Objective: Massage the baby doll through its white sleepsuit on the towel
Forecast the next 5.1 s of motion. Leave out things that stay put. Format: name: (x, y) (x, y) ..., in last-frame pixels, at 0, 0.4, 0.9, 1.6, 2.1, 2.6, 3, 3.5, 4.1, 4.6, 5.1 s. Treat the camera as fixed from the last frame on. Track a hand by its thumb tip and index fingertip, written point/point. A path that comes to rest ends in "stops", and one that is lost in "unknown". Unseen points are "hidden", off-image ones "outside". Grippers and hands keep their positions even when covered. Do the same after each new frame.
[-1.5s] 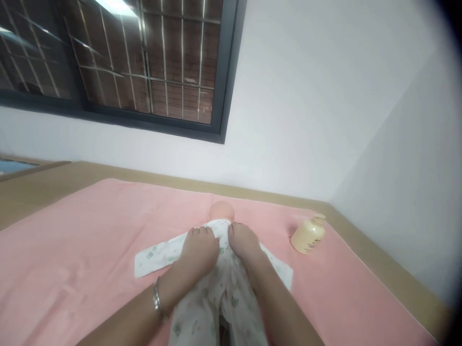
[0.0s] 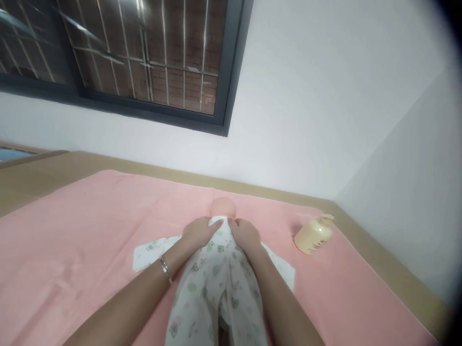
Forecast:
left hand: (221, 219)/(214, 227) (219, 218)/(212, 227) (218, 239)/(213, 241) (217, 229)/(214, 232) (217, 232)/(214, 230) (217, 227)/(211, 233) (218, 226)/(211, 229) (222, 221)/(212, 229) (220, 220)/(211, 230) (220, 220)/(211, 228) (219, 220)/(216, 226)
right hand: (231, 218)/(233, 231) (230, 228)/(235, 230) (231, 221)/(234, 231) (233, 224)/(237, 233) (231, 219)/(236, 232) (226, 224)/(232, 231) (227, 228)/(233, 235) (227, 218)/(232, 231) stops

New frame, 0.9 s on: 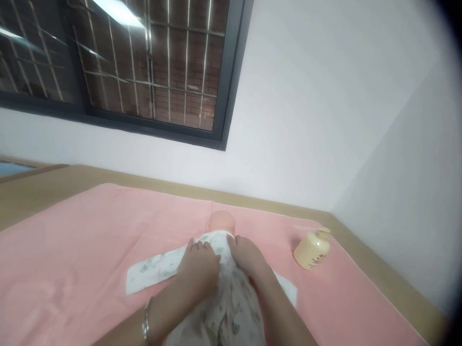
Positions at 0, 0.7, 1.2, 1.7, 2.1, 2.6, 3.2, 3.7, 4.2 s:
left hand: (217, 256)/(212, 258) (216, 245)/(213, 248) (217, 248)/(213, 246) (216, 243)/(210, 249) (217, 241)/(210, 245) (222, 236)/(211, 244) (220, 235)/(210, 245) (219, 235)/(210, 244) (219, 236)/(215, 242)

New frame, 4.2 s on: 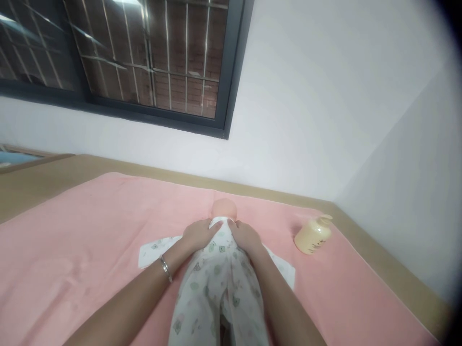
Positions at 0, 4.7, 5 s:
baby doll in white patterned sleepsuit: (221, 259) (245, 258) (245, 258)
left hand: (220, 221)/(217, 227) (283, 193)/(292, 197) (290, 195)/(297, 198)
right hand: (230, 219)/(232, 228) (305, 191)/(300, 177) (328, 191)/(321, 190)

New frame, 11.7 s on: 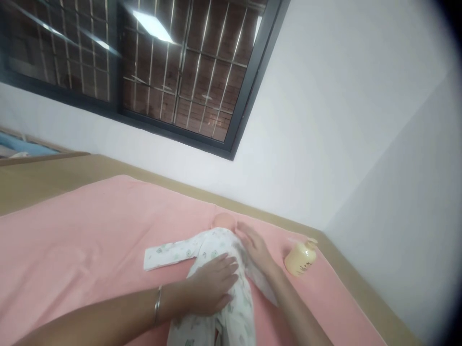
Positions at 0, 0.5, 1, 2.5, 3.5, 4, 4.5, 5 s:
baby doll in white patterned sleepsuit: (216, 274) (213, 275) (214, 272) (221, 265) (223, 269) (222, 268) (221, 268) (225, 271)
left hand: (234, 300)/(244, 281) (231, 306)/(239, 287) (230, 312)/(234, 293) (230, 310)/(236, 289) (231, 307)/(239, 289) (231, 307)/(238, 290) (230, 307)/(240, 288) (237, 262)/(233, 270)
right hand: (245, 236)/(239, 227) (221, 246)/(215, 235) (216, 245)/(208, 238) (222, 251)/(208, 256) (217, 248)/(209, 240) (218, 251)/(207, 249) (226, 253)/(220, 241) (238, 251)/(236, 257)

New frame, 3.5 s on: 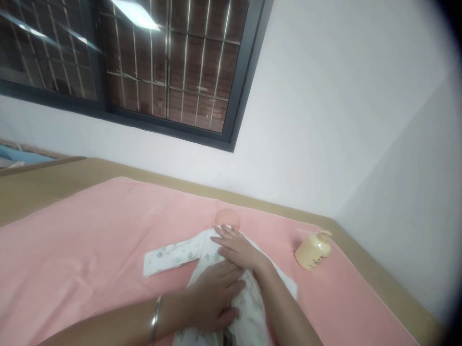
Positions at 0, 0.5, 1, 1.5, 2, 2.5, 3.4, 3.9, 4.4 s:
left hand: (238, 313)/(245, 293) (237, 313)/(244, 294) (237, 314)/(247, 292) (241, 263)/(238, 271) (226, 235)/(218, 238) (226, 234)/(218, 238) (228, 233)/(223, 238) (225, 235)/(219, 239) (225, 244)/(218, 244)
right hand: (219, 249)/(211, 240) (220, 252)/(208, 250) (229, 253)/(223, 240) (242, 251)/(241, 256) (233, 241)/(236, 244) (241, 234)/(242, 242) (234, 243)/(238, 247) (234, 236)/(238, 244) (240, 233)/(239, 242)

